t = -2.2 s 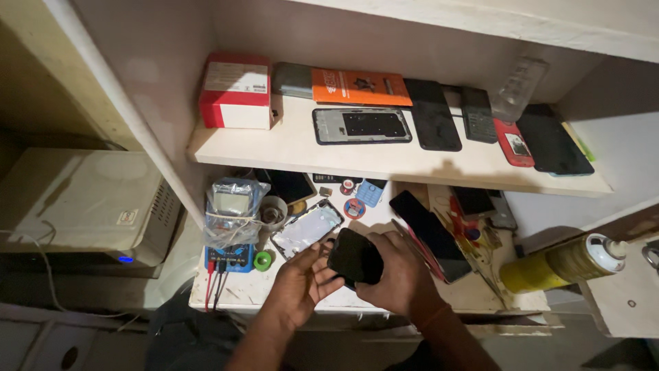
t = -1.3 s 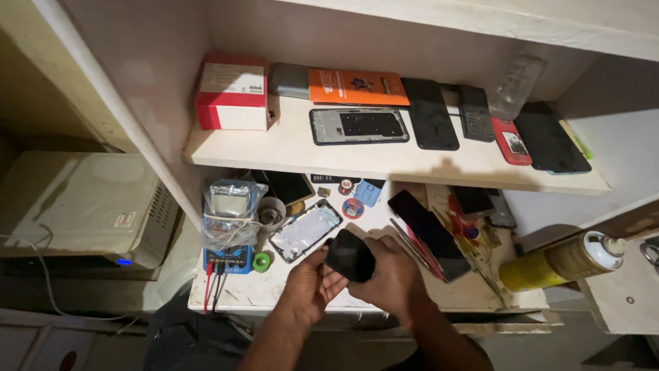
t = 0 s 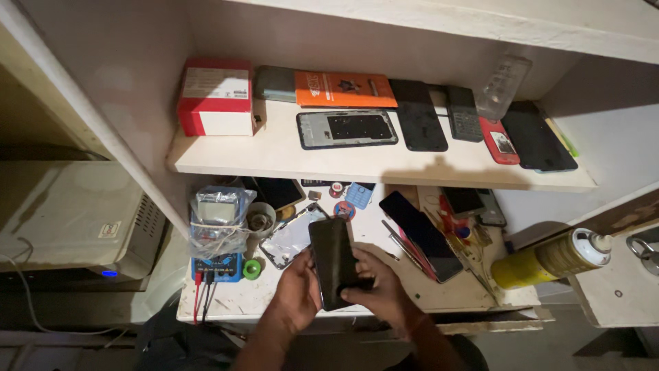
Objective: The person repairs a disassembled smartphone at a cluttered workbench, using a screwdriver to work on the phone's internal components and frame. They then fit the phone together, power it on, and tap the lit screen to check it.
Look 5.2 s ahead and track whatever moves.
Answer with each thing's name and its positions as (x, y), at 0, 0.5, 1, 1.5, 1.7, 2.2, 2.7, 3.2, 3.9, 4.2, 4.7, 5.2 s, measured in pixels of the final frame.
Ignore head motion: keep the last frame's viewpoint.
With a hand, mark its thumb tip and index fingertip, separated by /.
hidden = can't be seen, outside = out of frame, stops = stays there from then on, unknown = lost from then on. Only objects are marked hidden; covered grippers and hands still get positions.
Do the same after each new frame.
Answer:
left hand: (308, 251)/(334, 245) (317, 250)/(344, 247) (311, 251)/(335, 251) (313, 256)/(338, 257) (315, 256)/(338, 253) (311, 260)/(330, 255) (313, 258)/(337, 261) (306, 261)/(325, 262) (309, 261)/(325, 262) (309, 263)/(324, 262) (312, 261)/(335, 261) (311, 261)/(333, 261)
right hand: (343, 296)/(348, 251) (349, 302)/(346, 247) (343, 299)/(344, 257) (350, 274)/(344, 260) (342, 273)/(344, 260) (347, 288)/(344, 259) (358, 285)/(345, 264) (349, 282)/(338, 267) (350, 289)/(343, 268) stops

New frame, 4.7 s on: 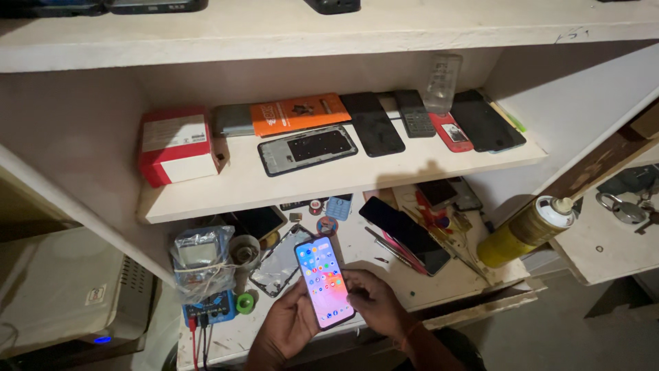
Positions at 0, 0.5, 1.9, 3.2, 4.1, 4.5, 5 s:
right hand: (350, 299)/(340, 277) (345, 297)/(339, 278) (336, 294)/(337, 279) (346, 300)/(337, 279) (274, 350)/(276, 306) (349, 276)/(352, 256) (329, 303)/(335, 264)

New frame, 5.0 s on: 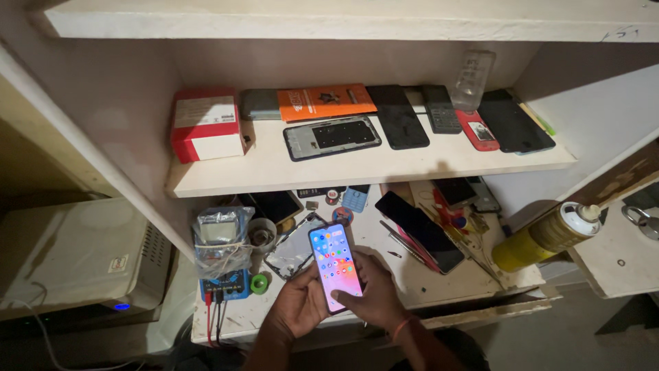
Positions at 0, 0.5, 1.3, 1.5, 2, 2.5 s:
right hand: (339, 291)/(348, 254) (348, 292)/(350, 252) (354, 284)/(347, 259) (346, 285)/(348, 261) (364, 283)/(349, 261) (348, 281)/(348, 261)

